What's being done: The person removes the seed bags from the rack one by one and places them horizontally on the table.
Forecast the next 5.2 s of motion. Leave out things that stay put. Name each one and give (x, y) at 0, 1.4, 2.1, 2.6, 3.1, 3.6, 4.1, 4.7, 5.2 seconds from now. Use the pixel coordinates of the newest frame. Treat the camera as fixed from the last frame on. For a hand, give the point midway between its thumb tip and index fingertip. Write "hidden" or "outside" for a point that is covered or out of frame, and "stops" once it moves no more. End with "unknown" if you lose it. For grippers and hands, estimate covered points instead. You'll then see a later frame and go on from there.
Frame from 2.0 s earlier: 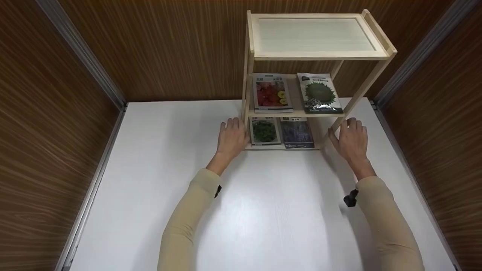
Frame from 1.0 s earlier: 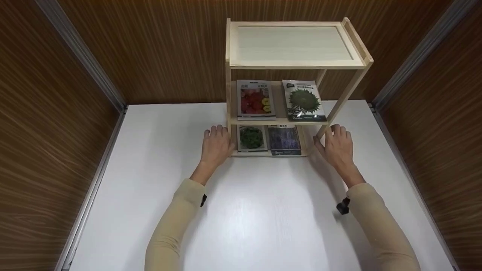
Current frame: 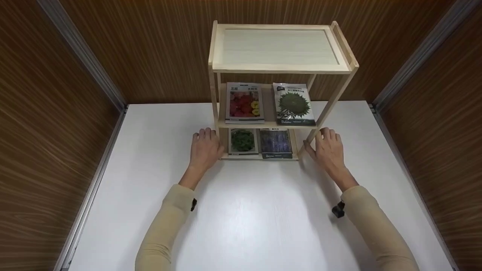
left hand: (219, 137) (220, 137) (219, 137) (219, 137) (220, 135) (223, 135) (232, 130) (241, 121) (248, 118)
right hand: (315, 136) (314, 136) (314, 137) (314, 137) (317, 136) (313, 139) (301, 131) (285, 119) (275, 114)

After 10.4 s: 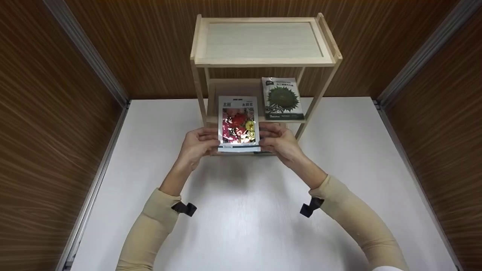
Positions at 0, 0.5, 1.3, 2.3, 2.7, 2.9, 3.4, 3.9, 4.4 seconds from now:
red and yellow flower seed bag: (239, 123) (234, 133) (226, 155) (211, 174) (204, 180) (201, 183) (193, 184) (187, 185) (184, 187)
left hand: (224, 135) (219, 145) (210, 167) (197, 185) (190, 191) (187, 193) (181, 195) (175, 195) (172, 197)
right hand: (263, 133) (259, 142) (250, 162) (235, 177) (227, 183) (223, 184) (216, 186) (209, 188) (206, 189)

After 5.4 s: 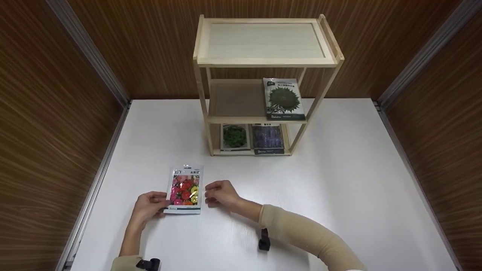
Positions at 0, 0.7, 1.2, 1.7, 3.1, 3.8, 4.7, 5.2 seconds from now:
left hand: (173, 197) (182, 183) (210, 170) (235, 155) (268, 128) (271, 125) stops
right hand: (209, 190) (231, 178) (251, 163) (275, 150) (296, 122) (297, 123) stops

